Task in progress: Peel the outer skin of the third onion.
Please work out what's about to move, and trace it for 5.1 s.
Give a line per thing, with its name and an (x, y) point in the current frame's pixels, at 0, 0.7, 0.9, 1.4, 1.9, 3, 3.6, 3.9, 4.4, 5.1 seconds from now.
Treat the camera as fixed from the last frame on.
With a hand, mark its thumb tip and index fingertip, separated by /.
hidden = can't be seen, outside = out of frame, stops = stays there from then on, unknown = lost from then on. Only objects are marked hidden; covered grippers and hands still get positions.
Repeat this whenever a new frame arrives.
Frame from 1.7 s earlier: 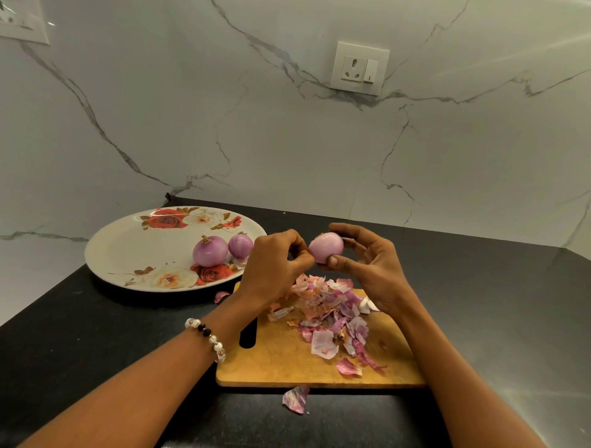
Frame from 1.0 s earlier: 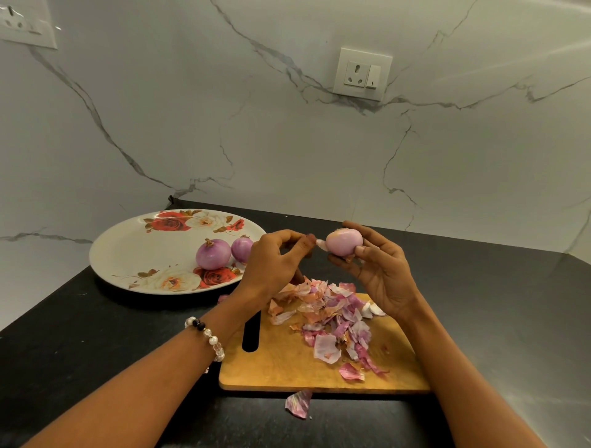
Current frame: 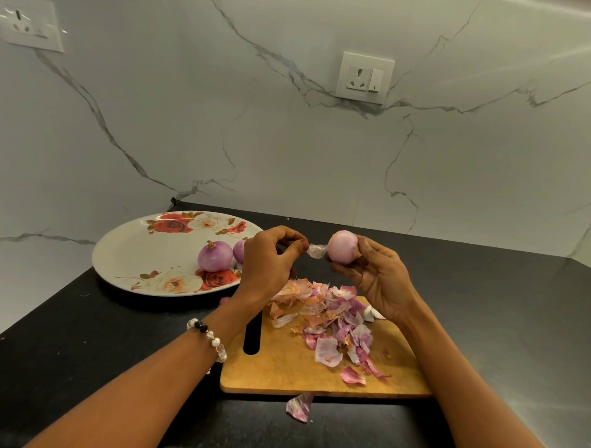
small red onion: (344, 248) (342, 249) (340, 253) (335, 262) (331, 265) (344, 251) (346, 255) (341, 264) (347, 253) (346, 261)
left hand: (304, 240)/(304, 235) (309, 248)/(316, 240) (312, 241)/(314, 234) (323, 259)/(320, 253) (314, 257)/(316, 252) (303, 243)/(300, 245) (334, 257)/(329, 236) (317, 248)/(318, 241) (313, 255)/(319, 247) (318, 255)/(319, 268)
right hand: (358, 243)/(343, 238) (355, 249)/(345, 233) (350, 255)/(342, 235) (342, 263)/(331, 243) (340, 264)/(331, 247) (355, 258)/(347, 235) (355, 246)/(336, 238) (348, 251)/(327, 246) (361, 238)/(343, 241) (355, 240)/(337, 248)

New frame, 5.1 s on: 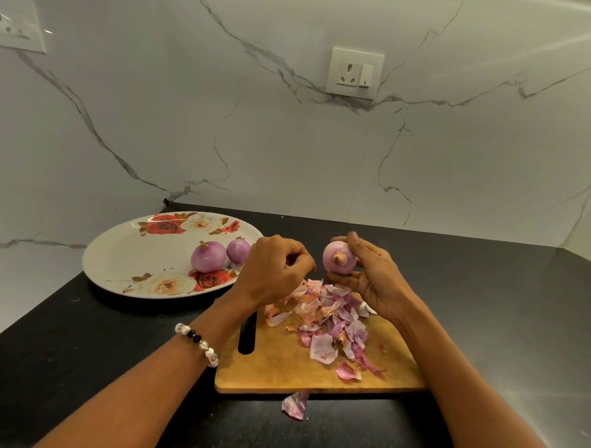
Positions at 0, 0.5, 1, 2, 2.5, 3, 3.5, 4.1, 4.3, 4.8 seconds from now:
small red onion: (340, 258) (328, 256) (325, 255) (325, 256) (326, 254) (320, 250) (325, 244) (323, 249) (326, 247) (321, 247)
left hand: (311, 253)/(313, 265) (321, 253)/(316, 234) (314, 251)/(312, 237) (313, 249)/(311, 244) (314, 244)/(312, 238) (309, 244)/(303, 242) (302, 230)/(303, 229) (307, 236)/(309, 225) (308, 237)/(308, 226) (307, 236)/(302, 232)
right hand: (348, 236)/(331, 244) (337, 241)/(329, 239) (322, 248)/(314, 234) (322, 251)/(315, 236) (326, 246)/(318, 234) (317, 245)/(312, 231) (333, 234)/(321, 227) (324, 242)/(317, 230) (325, 244)/(321, 230) (317, 246)/(316, 228)

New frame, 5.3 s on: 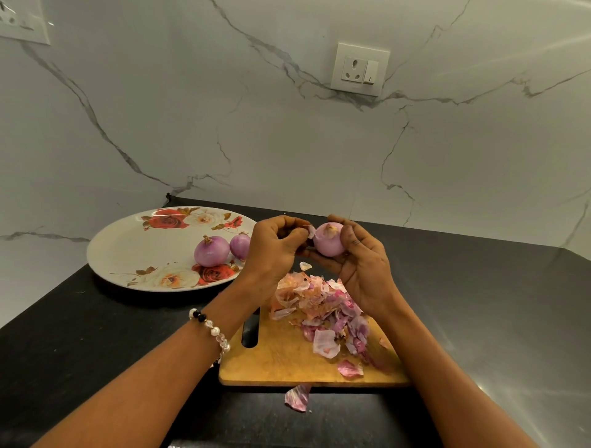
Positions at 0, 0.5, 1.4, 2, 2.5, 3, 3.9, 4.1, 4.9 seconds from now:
small red onion: (331, 239) (355, 235) (338, 248) (337, 247) (350, 240) (331, 242) (355, 237) (355, 237) (334, 241)
left hand: (306, 227)/(310, 224) (322, 247)/(331, 253) (333, 251)/(325, 242) (327, 249)/(319, 244) (336, 261)/(336, 246) (323, 238)/(316, 231) (331, 245)/(326, 243) (328, 251)/(324, 244) (325, 246)/(320, 235)
right hand: (346, 226)/(328, 222) (375, 222)/(347, 220) (349, 231)/(326, 232) (350, 231)/(325, 239) (367, 225)/(341, 234) (346, 229)/(328, 227) (371, 223)/(347, 231) (371, 223)/(344, 230) (350, 227)/(321, 237)

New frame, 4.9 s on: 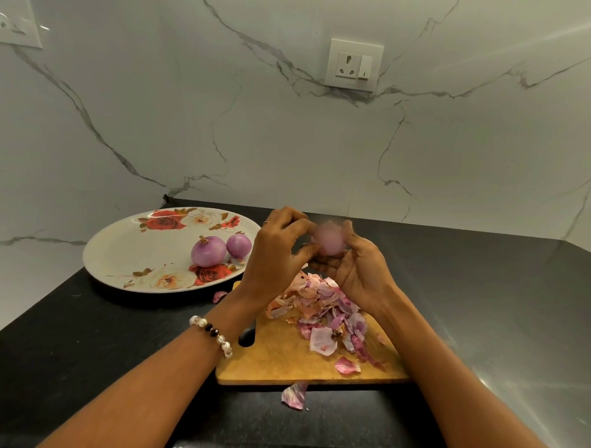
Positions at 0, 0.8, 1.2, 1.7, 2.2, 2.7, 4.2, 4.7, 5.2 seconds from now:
small red onion: (330, 238) (345, 233) (347, 234) (332, 237) (321, 242) (338, 234) (341, 226) (330, 233) (320, 241)
left hand: (320, 243)/(315, 232) (330, 266)/(320, 259) (323, 242)/(325, 234) (316, 241)/(315, 226) (312, 245)/(308, 230) (302, 234)/(308, 231) (292, 233)/(307, 235) (319, 238)/(314, 227) (310, 250)/(309, 237)
right hand: (345, 224)/(317, 234) (361, 219)/(334, 229) (359, 222)/(341, 225) (348, 224)/(328, 220) (334, 233)/(318, 223) (354, 226)/(339, 219) (357, 222)/(344, 214) (348, 228)/(332, 217) (335, 232)/(323, 220)

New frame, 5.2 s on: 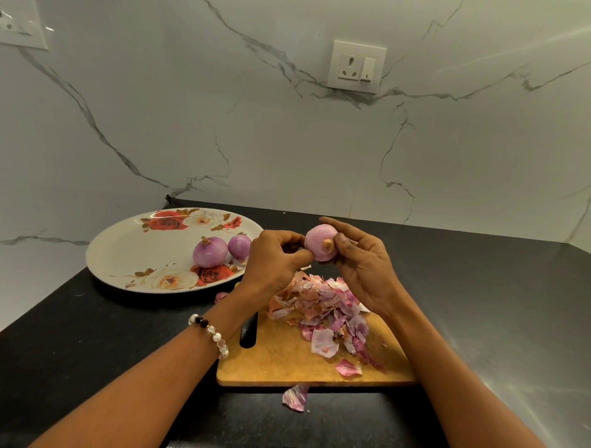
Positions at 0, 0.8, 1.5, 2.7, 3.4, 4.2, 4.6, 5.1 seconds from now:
small red onion: (322, 242) (347, 231) (330, 248) (331, 251) (322, 248) (330, 248) (332, 244) (332, 254)
left hand: (312, 251)/(311, 239) (321, 240)/(320, 238) (314, 246)/(315, 232) (321, 241)/(318, 223) (297, 232)/(303, 223) (312, 242)/(313, 228) (314, 241)/(315, 226) (314, 246)/(316, 239)
right hand: (337, 234)/(325, 222) (362, 225)/(346, 221) (345, 234)/(327, 231) (342, 235)/(325, 232) (335, 236)/(320, 228) (343, 235)/(326, 229) (346, 232)/(328, 227) (345, 238)/(324, 238)

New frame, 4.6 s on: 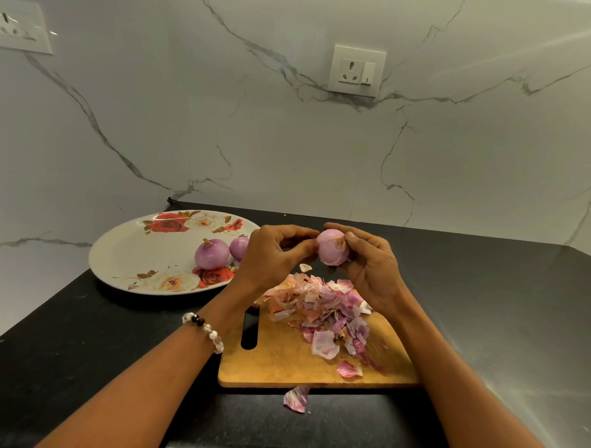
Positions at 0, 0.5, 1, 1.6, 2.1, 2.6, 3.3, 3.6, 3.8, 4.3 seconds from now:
left hand: (315, 243)/(316, 229) (315, 248)/(316, 242) (305, 235)/(310, 235) (318, 243)/(318, 236) (310, 251)/(312, 247) (303, 231)/(311, 244) (313, 246)/(311, 239) (312, 242)/(311, 239) (308, 238)/(311, 241) (318, 234)/(312, 232)

